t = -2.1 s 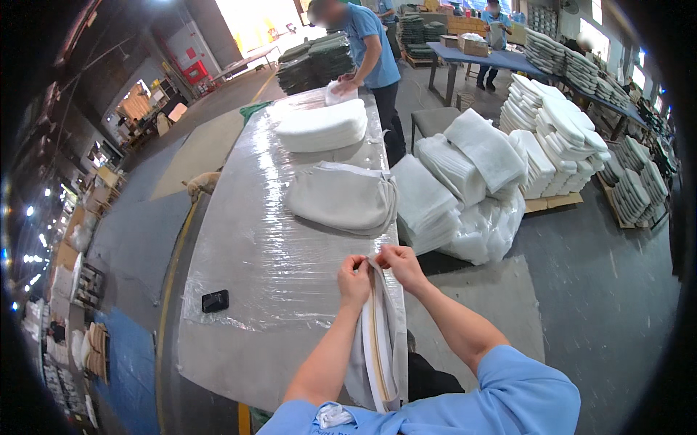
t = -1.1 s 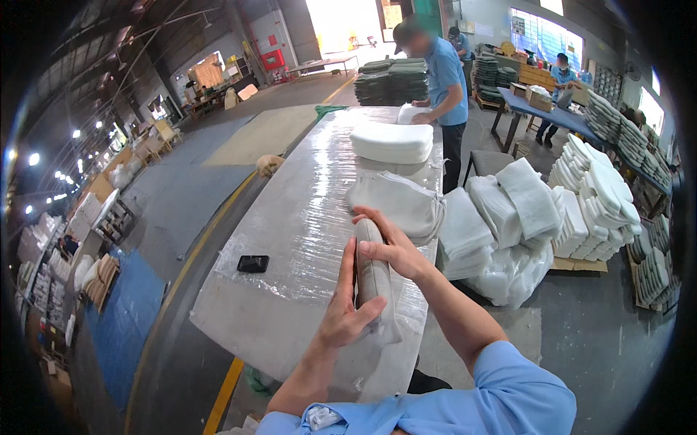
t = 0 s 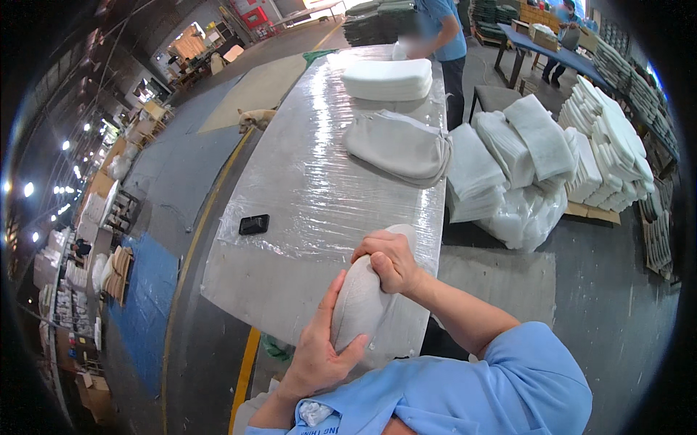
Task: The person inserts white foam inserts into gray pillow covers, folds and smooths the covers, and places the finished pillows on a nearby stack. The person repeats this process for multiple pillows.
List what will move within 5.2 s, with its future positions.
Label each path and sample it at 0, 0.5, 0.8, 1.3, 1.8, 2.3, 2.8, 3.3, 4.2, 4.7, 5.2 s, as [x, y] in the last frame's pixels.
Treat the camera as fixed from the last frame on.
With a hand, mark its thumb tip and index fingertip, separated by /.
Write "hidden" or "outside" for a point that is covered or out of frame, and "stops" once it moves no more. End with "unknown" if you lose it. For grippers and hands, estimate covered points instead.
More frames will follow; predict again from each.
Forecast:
gray-covered foam pillow: [365, 296] [356, 303] [356, 308] [380, 289] [387, 294] [386, 290] [392, 293] [387, 279] [364, 303] [322, 311] [336, 281]
left hand: [365, 338]/[342, 274] [332, 363]/[308, 318] [326, 368]/[304, 340] [350, 331]/[332, 323] [397, 277]/[384, 264] [417, 255]/[405, 242] [421, 270]/[410, 244] [410, 251]/[394, 221] [372, 352]/[342, 291] [296, 339]/[272, 318] [253, 220]/[277, 214]
right hand: [374, 250]/[363, 258] [396, 227]/[394, 238] [406, 217]/[399, 241] [419, 212]/[406, 232] [421, 222]/[412, 237] [427, 222]/[415, 229] [429, 233]/[414, 246] [415, 206]/[403, 219] [366, 246]/[355, 246] [355, 308]/[333, 266] [335, 287]/[350, 262]

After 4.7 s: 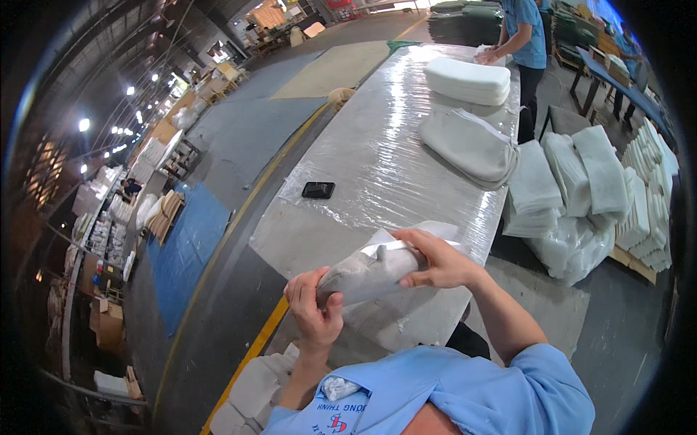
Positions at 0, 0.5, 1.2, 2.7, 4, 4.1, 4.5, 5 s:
gray-covered foam pillow: [372, 274] [389, 253] [407, 267] [425, 267] [415, 263] [418, 266] [400, 269] [402, 253]
left hand: [343, 293]/[325, 269] [324, 181]/[347, 181] [393, 209]/[384, 192] [406, 195]/[407, 191] [395, 187]/[409, 186] [400, 184]/[413, 184] [381, 252]/[394, 249] [385, 241]/[407, 242]
right hand: [403, 280]/[392, 236] [388, 258]/[407, 238] [401, 195]/[401, 183] [414, 188]/[411, 194] [409, 176]/[401, 175] [411, 175]/[407, 173] [433, 251]/[417, 252] [424, 231]/[407, 234]

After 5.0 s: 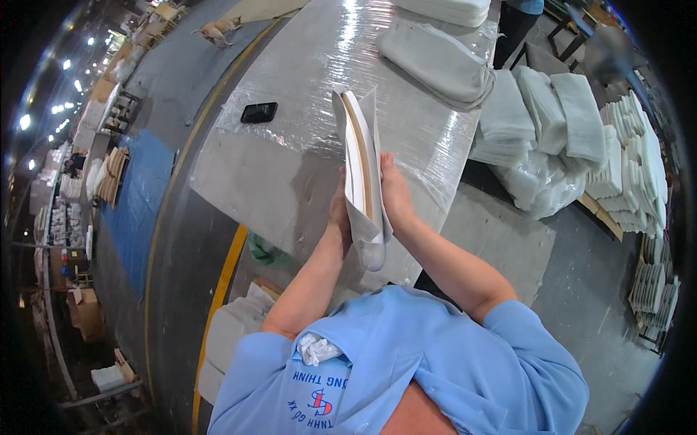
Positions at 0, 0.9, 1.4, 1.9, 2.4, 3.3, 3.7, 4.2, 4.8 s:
gray-covered foam pillow: [363, 179] [399, 188] [417, 213] [388, 257] [386, 249] [388, 246] [387, 242] [386, 245] [391, 247]
left hand: [340, 166]/[368, 166] [396, 263]/[379, 220] [365, 241]/[363, 236] [319, 296]/[321, 262] [361, 249]/[357, 227] [373, 207]/[365, 209] [347, 217]/[337, 221] [347, 216]/[338, 219] [374, 208]/[362, 214]
right hand: [389, 153]/[366, 156] [454, 128]/[430, 131] [482, 167]/[463, 167] [458, 191]/[443, 193] [408, 216]/[421, 208] [404, 208]/[408, 210] stops

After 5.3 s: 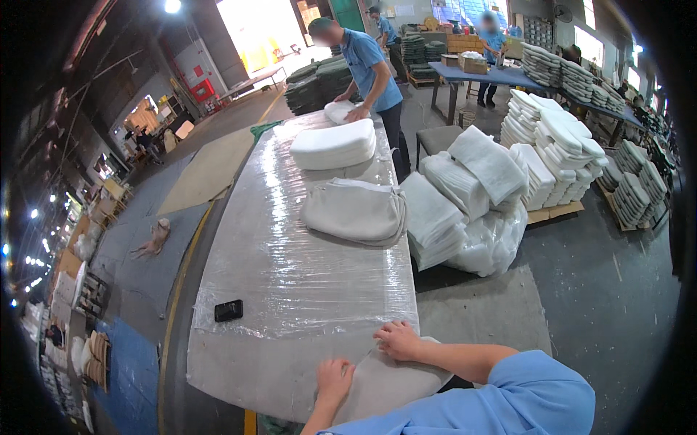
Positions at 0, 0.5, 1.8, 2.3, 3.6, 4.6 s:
left hand: [357, 368]/[349, 368] [368, 393]/[359, 379] [346, 409]/[335, 396] [344, 406]/[333, 397] [384, 385]/[372, 373] [371, 393]/[365, 377]
right hand: [380, 349]/[379, 339] [390, 380]/[386, 363] [405, 366]/[406, 351] [404, 365]/[405, 349] [387, 372]/[389, 361] [393, 370]/[394, 357]

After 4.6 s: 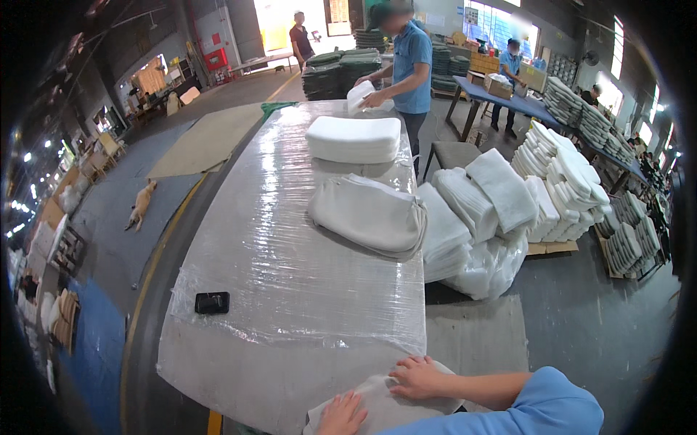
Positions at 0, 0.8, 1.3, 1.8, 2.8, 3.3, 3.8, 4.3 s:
gray-covered foam pillow: [383, 405] [384, 413] [378, 410] [385, 412] [353, 402] [348, 394] [359, 393] [354, 398]
left hand: [366, 413]/[359, 394] [356, 427]/[346, 409] outside/[318, 422] [327, 422]/[306, 412] [345, 396]/[319, 383] [321, 401]/[296, 398] outside outside
right hand: [394, 392]/[393, 377] [407, 389]/[404, 377] [428, 386]/[434, 363] [421, 363]/[432, 350] [357, 367]/[350, 341] [351, 350]/[342, 330] [400, 342]/[393, 324] [404, 351]/[381, 336]

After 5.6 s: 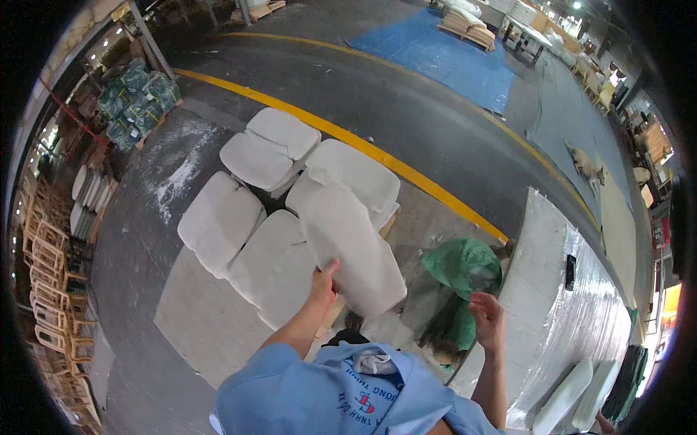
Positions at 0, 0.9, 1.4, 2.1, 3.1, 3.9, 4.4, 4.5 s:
white foam insert: [563, 396] [563, 396] [563, 396] [563, 396] [560, 396] [537, 384] [514, 376] [514, 378]
left hand: [339, 257]/[333, 251] [369, 267]/[362, 259] [415, 279]/[413, 273] [498, 404]/[494, 402] [541, 412]/[535, 409] [514, 375]/[512, 363] [488, 350]/[479, 345] [478, 353]/[467, 348]
right hand: [470, 305]/[473, 296] [420, 348]/[422, 345] [433, 412]/[435, 407] outside outside outside [545, 402]/[538, 399] [552, 390]/[545, 387]

